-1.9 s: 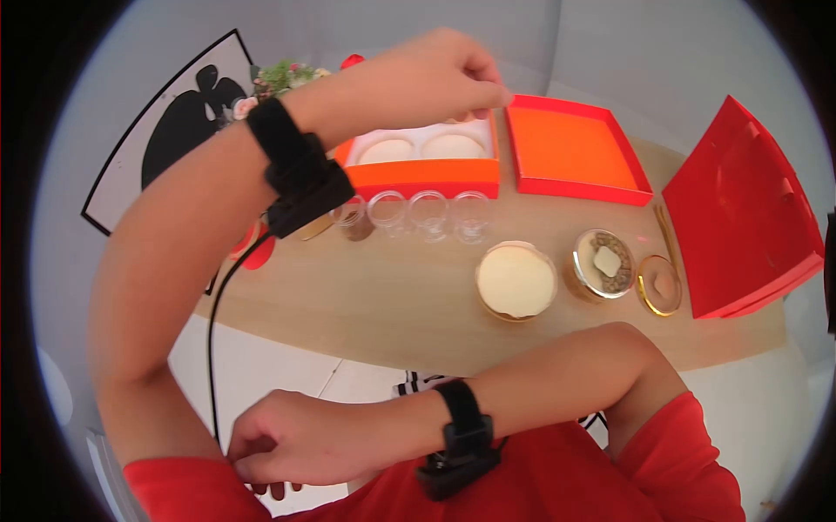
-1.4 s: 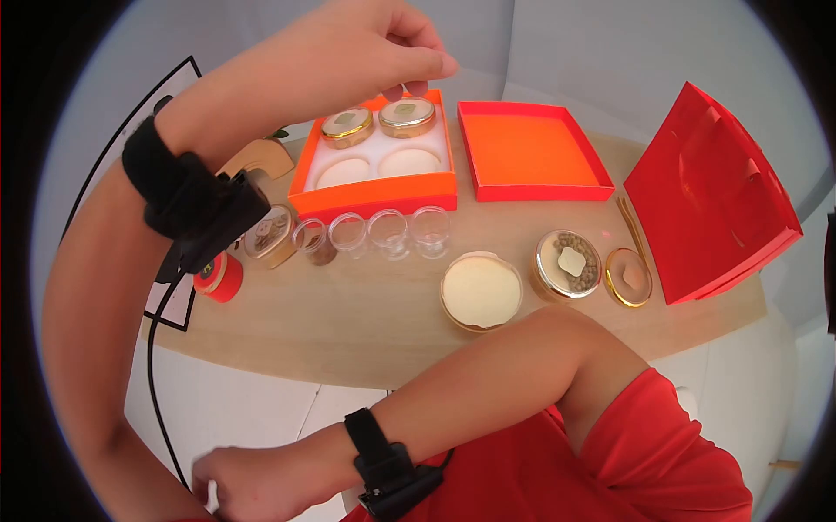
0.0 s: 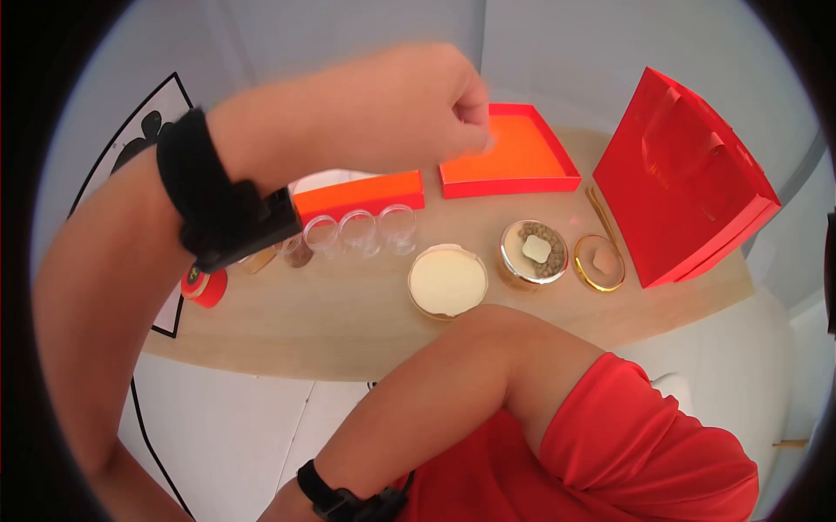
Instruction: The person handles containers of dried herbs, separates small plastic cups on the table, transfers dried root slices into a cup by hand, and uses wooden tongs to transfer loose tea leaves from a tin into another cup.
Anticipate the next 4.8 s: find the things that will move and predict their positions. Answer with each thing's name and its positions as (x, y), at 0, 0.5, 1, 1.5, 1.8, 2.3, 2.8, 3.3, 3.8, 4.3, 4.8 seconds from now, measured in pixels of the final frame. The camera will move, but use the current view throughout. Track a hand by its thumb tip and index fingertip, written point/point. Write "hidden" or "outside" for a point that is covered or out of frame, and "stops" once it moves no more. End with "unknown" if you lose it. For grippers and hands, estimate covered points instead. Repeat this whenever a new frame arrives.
left hand: (473, 142)/(450, 144) (494, 204)/(480, 203) (423, 224)/(427, 228) (425, 235)/(429, 239) (410, 236)/(415, 234) (389, 234)/(397, 232) (346, 236)/(360, 236) (281, 230)/(306, 230) (290, 228)/(314, 225) (285, 235)/(305, 229) (294, 241)/(318, 231)
right hand: outside outside (496, 428)/(470, 414) (565, 218)/(559, 222) (537, 224)/(537, 218) (547, 216)/(546, 215) (542, 312)/(545, 316) (535, 482)/(535, 485) (545, 482)/(547, 485) (568, 482)/(570, 485) (595, 478)/(596, 479)

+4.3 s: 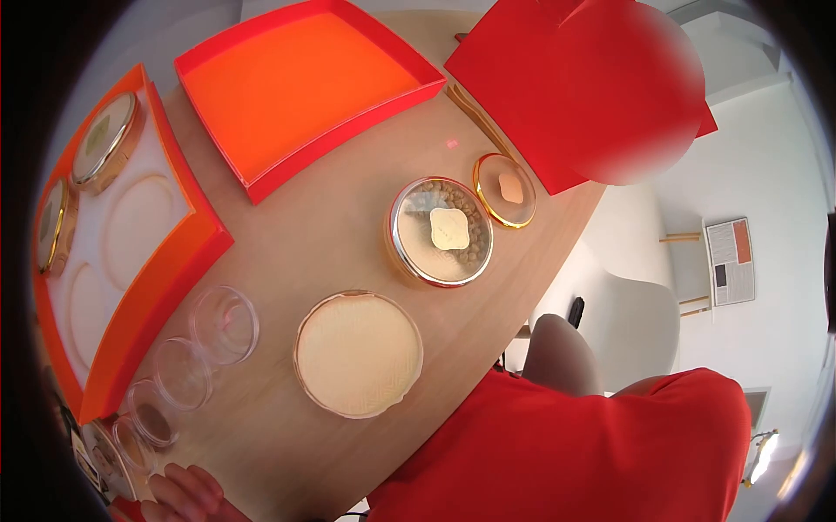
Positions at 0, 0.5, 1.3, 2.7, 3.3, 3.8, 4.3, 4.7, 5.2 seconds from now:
left hand: outside/(177, 515) outside/(181, 493) outside/(179, 474) outside (366, 488)/(363, 481) (385, 483)/(388, 473) outside/(464, 506) outside/(463, 517) outside
right hand: (566, 408)/(561, 401) (581, 388)/(576, 382) (574, 370)/(568, 364) (567, 400)/(558, 399) (553, 458)/(540, 458) (535, 375)/(531, 385) unknown

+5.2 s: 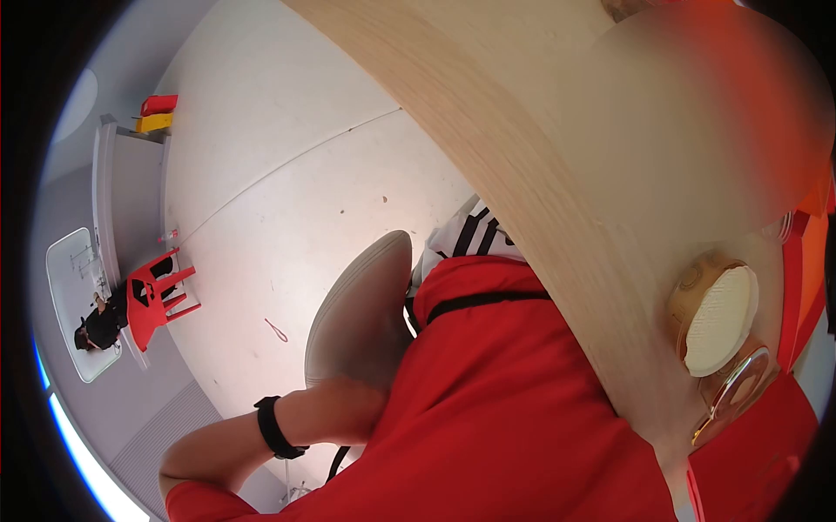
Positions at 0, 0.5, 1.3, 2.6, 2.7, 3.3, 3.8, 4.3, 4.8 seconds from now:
left hand: (387, 429)/(375, 415) (278, 265)/(289, 281) (355, 390)/(354, 381) (272, 337)/(273, 335) (288, 287)/(289, 285) (771, 412)/(783, 403) (783, 351)/(782, 337) (784, 351)/(785, 340) (772, 346)/(775, 333)
right hand: (574, 436)/(576, 433) (579, 444)/(581, 441) (581, 449)/(582, 447) (569, 416)/(564, 408) (570, 420)/(569, 406) (767, 429)/(776, 409) (741, 400)/(772, 365) (762, 454)/(772, 436) (742, 392)/(767, 365)

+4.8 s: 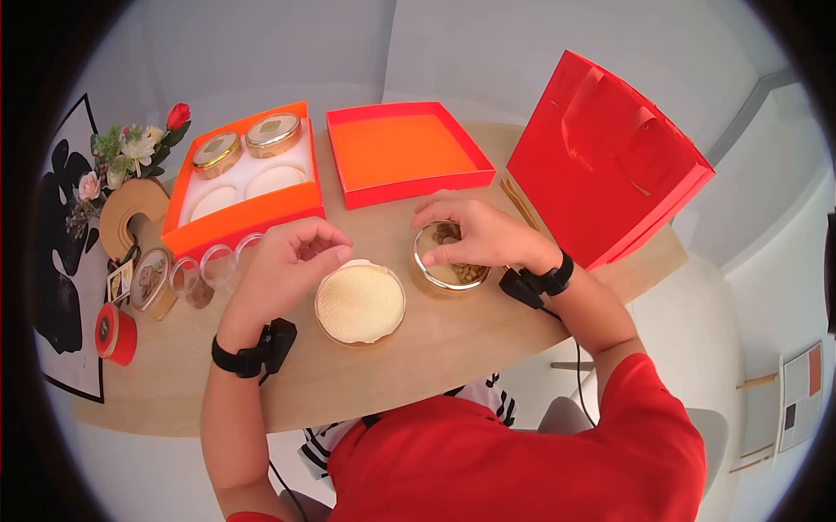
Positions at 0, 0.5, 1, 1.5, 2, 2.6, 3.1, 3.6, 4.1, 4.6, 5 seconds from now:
round gold container with patterned liner: (451, 260) (451, 260) (448, 268) (442, 254) (383, 206) (380, 216) (352, 216) (343, 223) (342, 217) (352, 227) (352, 239)
clear lid with gold rim: (452, 253) (452, 253) (451, 263) (448, 246) (398, 198) (394, 208) (364, 207) (353, 211) (359, 199) (393, 167) (420, 163)
dried green herb balls: (465, 258) (465, 258) (461, 259) (457, 259) hidden hidden hidden hidden hidden (375, 221) (374, 234)
left hand: (344, 252)/(342, 246) (373, 295)/(376, 272) (369, 291)/(366, 267) (379, 298)/(382, 257) (421, 264)/(361, 151) (405, 268)/(360, 169) (388, 275)/(337, 163) (371, 279)/(325, 172) (362, 275)/(327, 174) (370, 274)/(325, 188) (364, 294)/(318, 200)
right hand: (426, 261)/(419, 226) (434, 289)/(417, 231) (432, 286)/(419, 229) (457, 290)/(423, 212) (365, 218)/(384, 154) (365, 234)/(384, 172) (334, 245)/(362, 164) (327, 251)/(347, 176) (346, 250)/(341, 159) (384, 129)/(364, 144) (448, 102)/(392, 132)

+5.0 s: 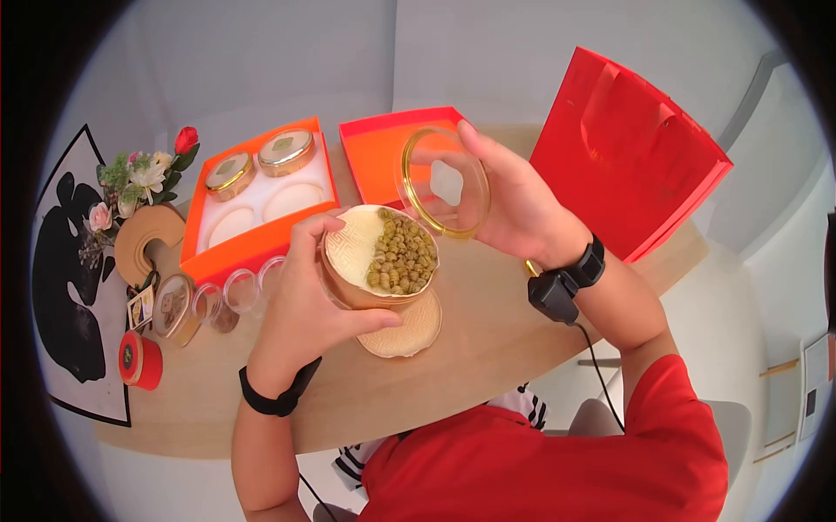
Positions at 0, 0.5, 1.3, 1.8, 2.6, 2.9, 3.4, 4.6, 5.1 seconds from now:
round gold container with patterned liner: (379, 261) (326, 309) (315, 333) (324, 317) (331, 307) (337, 300) (363, 302) (381, 311) (371, 303)
clear lid with gold rim: (444, 181) (468, 217) (455, 243) (454, 251) (464, 247) stops
dried green herb balls: (401, 254) (347, 306) (334, 330) (346, 317) (355, 309) (359, 303) (386, 298) (410, 312) (421, 315)
left hand: (395, 317)/(340, 224) (352, 378)/(274, 293) (349, 398)/(264, 322) (348, 380)/(285, 301) (345, 372)/(297, 282) (346, 364)/(310, 267) (365, 348)/(359, 256) (372, 350)/(390, 259) (365, 355)/(374, 272)
right hand: (468, 116)/(411, 148) (487, 163)/(435, 191) (470, 195)/(448, 218) (462, 219)/(457, 209) (389, 286)/(348, 261) (393, 289)/(346, 257) (395, 309)/(360, 268) (405, 287)/(386, 273) (405, 268)/(392, 265)

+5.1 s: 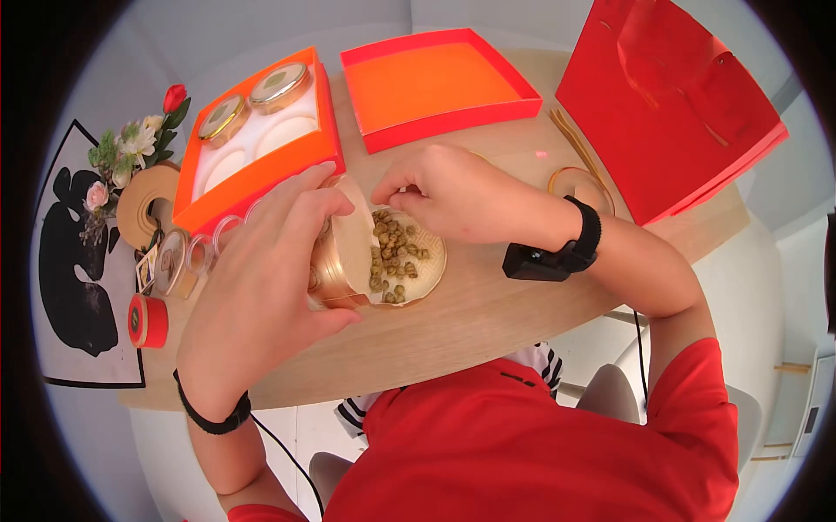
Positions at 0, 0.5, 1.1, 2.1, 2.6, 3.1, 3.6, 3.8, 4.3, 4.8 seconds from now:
round gold container with patterned liner: (342, 248) (350, 233) (350, 223) (352, 219) (356, 221) (353, 222) (354, 199) (367, 191) (493, 84) (659, 149)
left hand: (341, 308)/(340, 211) (329, 302)/(355, 214) (329, 286)/(360, 208) (334, 282)/(362, 205) (332, 283)/(360, 206) (326, 284)/(356, 204) (352, 269)/(329, 183) (375, 267)/(321, 170) (489, 168)/outside (594, 206)/(640, 64)
right hand: (396, 202)/(383, 199) (409, 232)/(384, 232) (412, 231)/(381, 224) (410, 242)/(374, 242) (414, 241)/(386, 241) (413, 237)/(373, 233) (396, 164)/(394, 122) (402, 181)/(366, 137) (513, 96)/(511, 67) (674, 166)/(662, 122)

